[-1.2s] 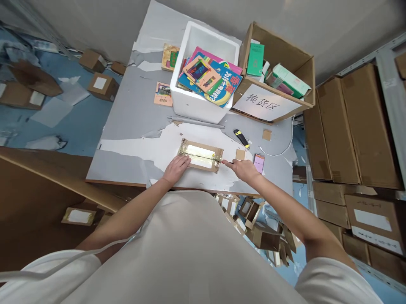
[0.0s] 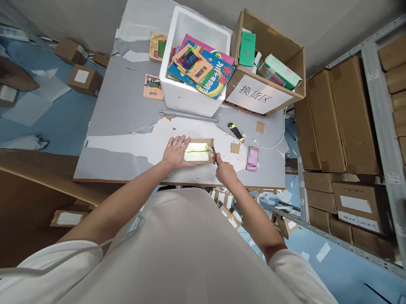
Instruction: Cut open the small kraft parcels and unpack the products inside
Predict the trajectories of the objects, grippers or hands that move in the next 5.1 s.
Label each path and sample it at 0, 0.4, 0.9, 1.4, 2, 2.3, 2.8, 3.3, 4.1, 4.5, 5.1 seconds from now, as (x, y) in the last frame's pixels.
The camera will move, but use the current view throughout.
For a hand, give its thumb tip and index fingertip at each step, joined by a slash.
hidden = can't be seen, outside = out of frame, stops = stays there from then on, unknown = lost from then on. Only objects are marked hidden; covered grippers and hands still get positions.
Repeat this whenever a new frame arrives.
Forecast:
small kraft parcel with white label: (197, 150) (197, 151) (194, 149) (191, 152) (192, 148) (190, 147) (194, 148) (194, 146) (193, 146) (192, 146) (189, 146)
red and black utility knife: (216, 157) (214, 172) (208, 164) (214, 171) (217, 165) (220, 140) (214, 151) (202, 142) (199, 186) (229, 164) (230, 164)
left hand: (195, 166)/(190, 139) (195, 164)/(189, 138) (191, 159)/(180, 144) (180, 156)/(177, 145) (178, 139)/(176, 132) (171, 156)/(166, 151) (189, 163)/(187, 134) (190, 162)/(187, 134) (192, 160)/(186, 134) (191, 161)/(189, 143) (177, 162)/(188, 157)
right hand: (219, 168)/(218, 153) (223, 182)/(219, 168) (205, 162)/(207, 158) (207, 169)/(208, 166) (213, 164)/(213, 161) (216, 144)/(218, 142) (215, 165)/(215, 150) (217, 164)/(213, 147) (209, 194)/(208, 181) (228, 174)/(232, 163) (203, 146)/(201, 135)

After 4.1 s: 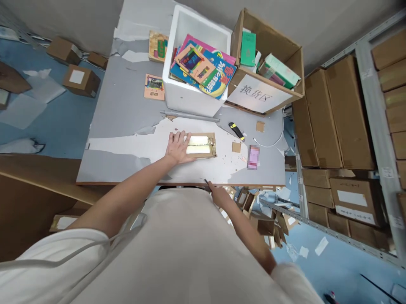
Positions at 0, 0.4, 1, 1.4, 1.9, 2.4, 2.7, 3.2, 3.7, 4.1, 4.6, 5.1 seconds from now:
red and black utility knife: (209, 184) (232, 162) (228, 170) stops
left hand: (198, 159)/(191, 133) (196, 160)/(194, 143) (183, 161)/(193, 156) (187, 164)/(193, 157) (177, 162)/(182, 134) (179, 159)/(184, 135) (180, 160)/(185, 134) (184, 156)/(188, 132) (188, 148)/(195, 130) (181, 149)/(187, 132) (189, 165)/(194, 134) (186, 163)/(190, 131)
right hand: (215, 192)/(213, 179) (232, 173)/(235, 162) (208, 145)/(206, 134) (209, 128)/(209, 125) (209, 160)/(202, 154) (210, 166)/(205, 160) (216, 165)/(212, 161) (216, 168)/(215, 165) (211, 157)/(211, 149) (224, 161)/(221, 154) (216, 157)/(218, 152) (225, 156)/(216, 149)

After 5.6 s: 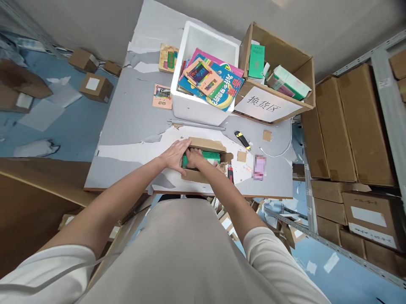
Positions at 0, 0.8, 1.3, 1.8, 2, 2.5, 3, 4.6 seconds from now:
small kraft parcel with white label: (204, 160) (201, 160) (190, 143) (184, 136) stops
green and white product box: (204, 158) (202, 158) (217, 155) (210, 178) (209, 182) (216, 183) (208, 182) (225, 191)
pink thermos bottle: hidden hidden hidden hidden hidden (212, 177) hidden (234, 158)
left hand: (187, 174)/(191, 140) (186, 172)/(188, 140) (180, 158)/(181, 131) (189, 170)/(190, 147) (209, 185)/(206, 161) (206, 177)/(209, 165) (210, 189)/(206, 168) (208, 181)/(213, 168)
right hand: (187, 169)/(185, 151) (197, 166)/(194, 156) (222, 163)/(237, 146) (205, 180)/(209, 169) (204, 183)/(205, 170) (220, 184)/(216, 176) (212, 182)/(205, 178) (267, 148)/(256, 126)

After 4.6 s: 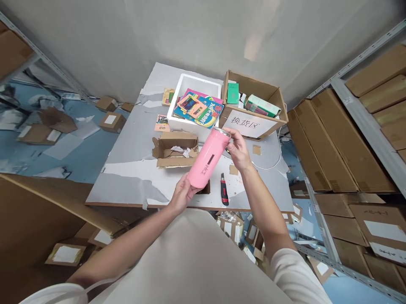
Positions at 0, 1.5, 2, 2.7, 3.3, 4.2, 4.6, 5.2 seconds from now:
green and white product box: (204, 188) (204, 188) (204, 188) (201, 186) (193, 186) (195, 181) (195, 181) (275, 96)
pink thermos bottle: (209, 158) (205, 161) (207, 164) (218, 177) (199, 185) hidden hidden hidden
left hand: (189, 178)/(197, 171) (184, 179)/(197, 174) (191, 182)/(194, 171) (201, 193)/(199, 176) (197, 196)/(197, 177) (197, 190)/(194, 168) (183, 175)/(181, 158) (175, 168)/(177, 159)
right hand: (226, 144)/(223, 132) (226, 155)/(222, 136) (224, 154)/(221, 133) (230, 186)/(234, 169) (197, 199)/(194, 184) (192, 193)/(190, 176) (193, 189)/(189, 177) (285, 94)/(306, 74)

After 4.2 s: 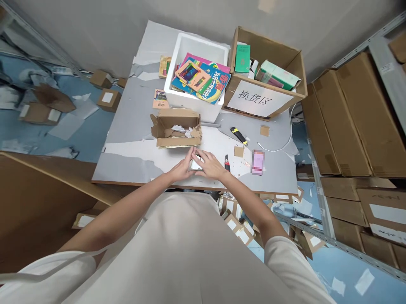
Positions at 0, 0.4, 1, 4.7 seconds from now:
green and white product box: (197, 163) (196, 163) (299, 57) hidden
left hand: (199, 172)/(196, 149) (184, 157)/(182, 138) (175, 149)/(178, 139) (219, 193)/(212, 185)
right hand: (194, 175)/(191, 158) (195, 171)/(191, 159) (315, 52)/(353, 17) (252, 221)/(254, 217)

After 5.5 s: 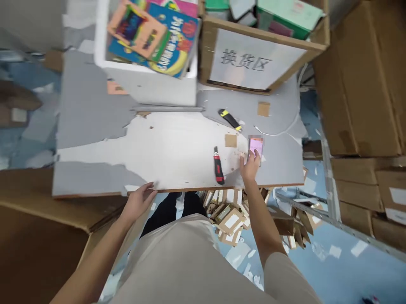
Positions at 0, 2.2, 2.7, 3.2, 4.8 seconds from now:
bundle of taped kraft parcels: hidden (117, 222) (127, 217) (118, 223) (109, 241)

